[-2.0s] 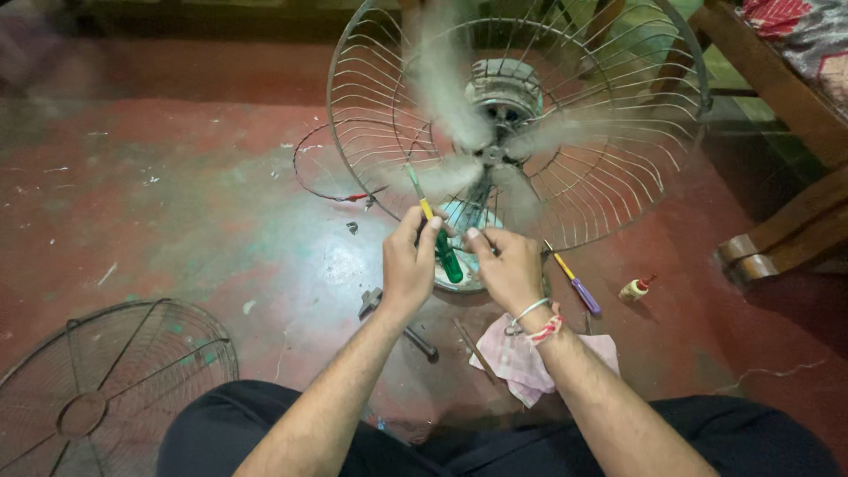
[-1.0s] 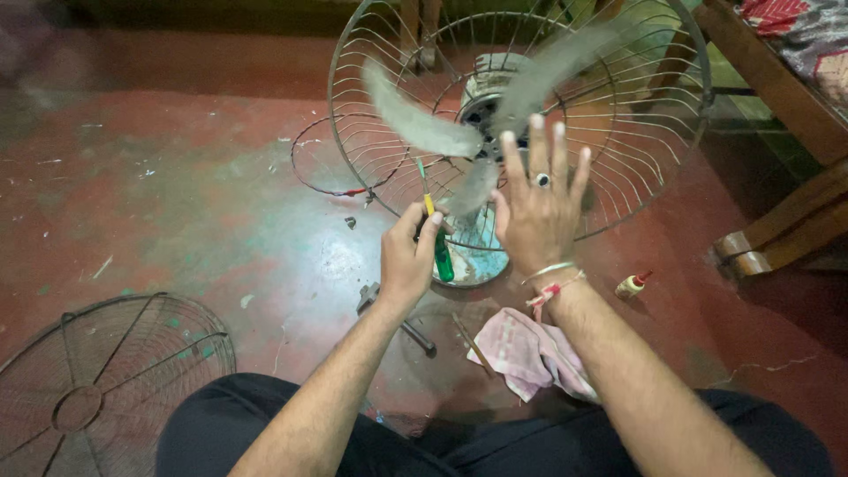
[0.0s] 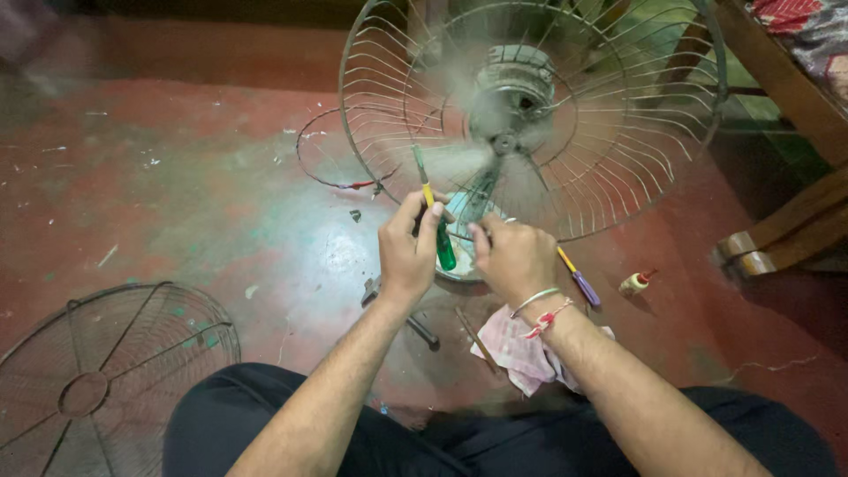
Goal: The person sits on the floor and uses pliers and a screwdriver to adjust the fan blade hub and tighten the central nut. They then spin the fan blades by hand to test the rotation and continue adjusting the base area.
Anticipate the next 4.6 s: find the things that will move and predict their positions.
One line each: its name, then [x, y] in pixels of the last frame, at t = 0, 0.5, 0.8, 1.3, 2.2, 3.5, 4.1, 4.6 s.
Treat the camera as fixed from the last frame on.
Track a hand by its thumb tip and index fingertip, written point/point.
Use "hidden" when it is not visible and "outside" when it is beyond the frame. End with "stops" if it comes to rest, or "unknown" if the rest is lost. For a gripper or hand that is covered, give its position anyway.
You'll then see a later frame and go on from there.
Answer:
green and yellow screwdriver: [435, 212] [447, 235] [478, 256] [467, 302] [459, 332] [445, 332] [450, 325] [431, 298]
table fan with blue base: [496, 163] [496, 163] [496, 163] [496, 163] [496, 163] [493, 180] [485, 181] [485, 181]
left hand: [438, 206]/[442, 203] [454, 228]/[456, 229] [480, 261]/[475, 260] [457, 330]/[461, 307] [437, 321]/[438, 321] [414, 247]/[405, 228] [434, 329]/[431, 318] [415, 301]/[414, 298]
right hand: [471, 232]/[483, 236] [490, 233]/[502, 234] [505, 252]/[517, 255] [522, 281]/[531, 279] [487, 291]/[490, 265] [508, 269]/[528, 244] [499, 293]/[519, 290] [492, 311]/[508, 304]

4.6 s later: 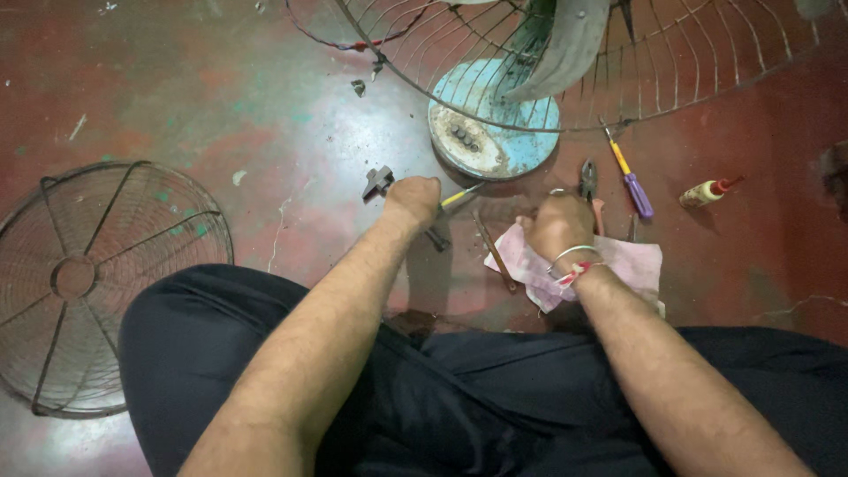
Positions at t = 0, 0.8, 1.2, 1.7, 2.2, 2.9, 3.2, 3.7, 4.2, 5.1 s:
thin rusty metal file: [497, 258] [485, 238] [502, 153] [475, 134] [472, 134] [481, 137] [483, 132] [466, 131] [469, 137] [474, 132]
left hand: [429, 202]/[428, 199] [440, 167]/[444, 125] [442, 183]/[441, 127] [442, 168]/[446, 133] [440, 171]/[444, 136] [438, 164]/[444, 132] [443, 166]/[440, 117] [445, 171]/[442, 119] stops
right hand: [518, 223]/[538, 217] [488, 253]/[499, 245] [519, 170]/[525, 167] [494, 148]/[495, 136] [492, 149]/[487, 139] [498, 149]/[498, 139] [501, 142]/[496, 128] [494, 143]/[483, 130] [491, 145]/[486, 135] [500, 145]/[494, 133]

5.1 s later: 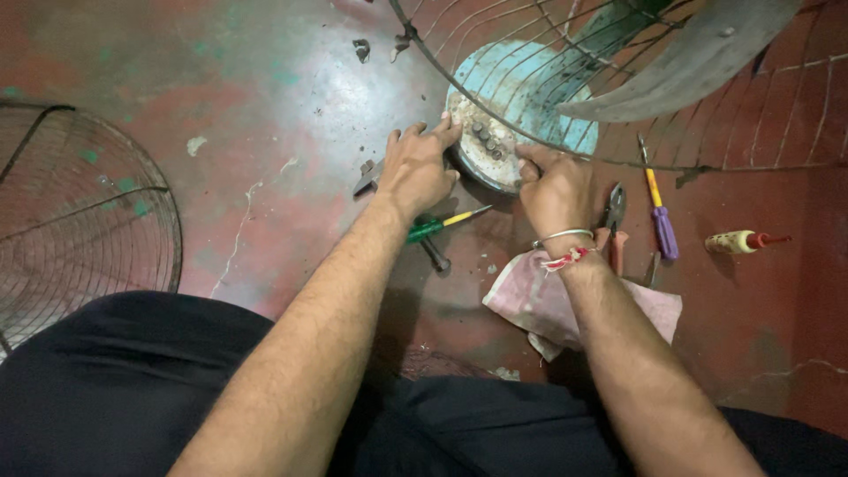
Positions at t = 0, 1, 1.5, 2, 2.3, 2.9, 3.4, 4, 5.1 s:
right hand: [523, 166]/[518, 151] [528, 172]/[525, 153] [525, 163]/[521, 146] [516, 157]/[507, 146] [517, 162]/[507, 146] [509, 155]/[502, 139] [503, 149]/[496, 139] [503, 152]/[495, 140] [513, 152]/[501, 138]

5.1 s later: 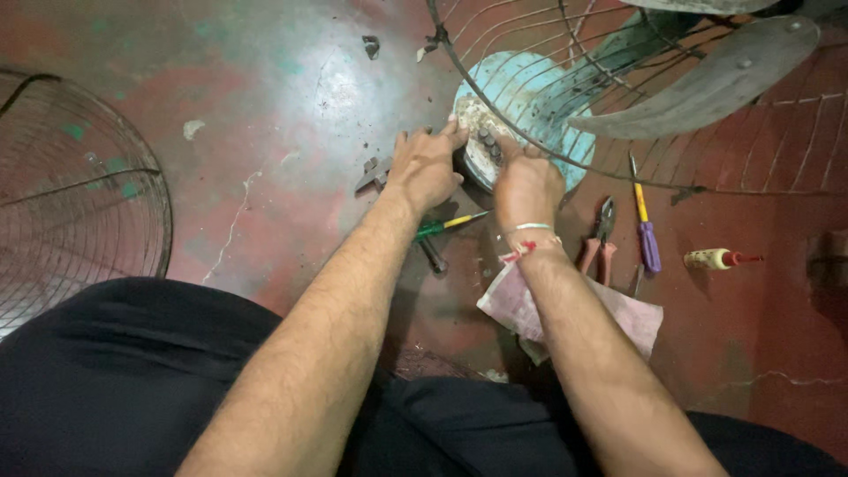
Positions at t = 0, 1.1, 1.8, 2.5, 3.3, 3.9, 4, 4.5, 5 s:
table fan with blue base: [620, 61] [620, 66] [612, 66] [619, 68] [598, 84] stops
thin rusty metal file: hidden [527, 193] [527, 186] [544, 189] [523, 183] [536, 190] [536, 192] [521, 179] [536, 182]
left hand: [459, 185]/[469, 132] [462, 180]/[472, 135] [454, 173]/[466, 135] [474, 139]/[449, 142] [482, 165]/[463, 176] [483, 168]/[451, 163] [484, 168]/[450, 162] [486, 165]/[451, 158] [468, 159]/[434, 145]
right hand: [518, 161]/[506, 146] [534, 201]/[524, 184] [534, 201]/[523, 185] [538, 196]/[547, 173] [538, 191]/[535, 199] [537, 195]/[536, 189] [540, 195]/[540, 188] [534, 198]/[526, 190] [531, 188]/[532, 175]

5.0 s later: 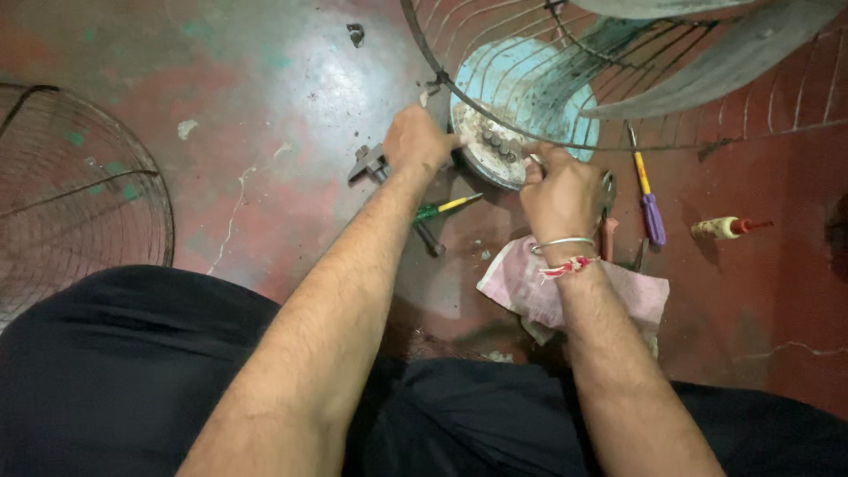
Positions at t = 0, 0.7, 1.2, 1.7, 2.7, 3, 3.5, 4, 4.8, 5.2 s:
table fan with blue base: [596, 53] [614, 56] [603, 46] [604, 50] [611, 43] [610, 44] [600, 49] [596, 43] [606, 49] [599, 50]
left hand: [463, 141]/[429, 130] [445, 123]/[424, 116] [444, 128]/[436, 107] [440, 123]/[439, 101] [433, 124]/[442, 105] [429, 126]/[444, 106] [446, 119]/[449, 91] [444, 131]/[445, 86] [459, 139]/[444, 103] [461, 138]/[451, 101]
right hand: [527, 166]/[528, 153] [499, 177]/[495, 159] [481, 163]/[483, 158] [474, 161]/[476, 157] [474, 141]/[479, 142] [475, 137]/[478, 135] [473, 140]/[472, 135] [471, 158]/[472, 146] [527, 150]/[517, 133] [519, 154]/[507, 125]

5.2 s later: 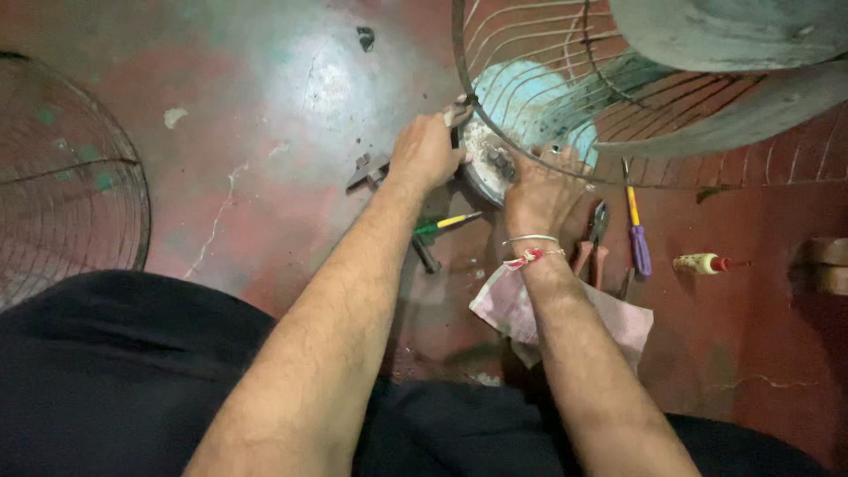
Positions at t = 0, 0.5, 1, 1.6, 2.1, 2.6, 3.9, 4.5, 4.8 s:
right hand: [528, 176]/[518, 146] [524, 177]/[518, 153] [531, 178]/[517, 152] [527, 174]/[510, 147] [524, 170]/[511, 153] [535, 177]/[521, 157] [525, 180]/[516, 153] [534, 188]/[519, 161] [536, 186]/[521, 164]

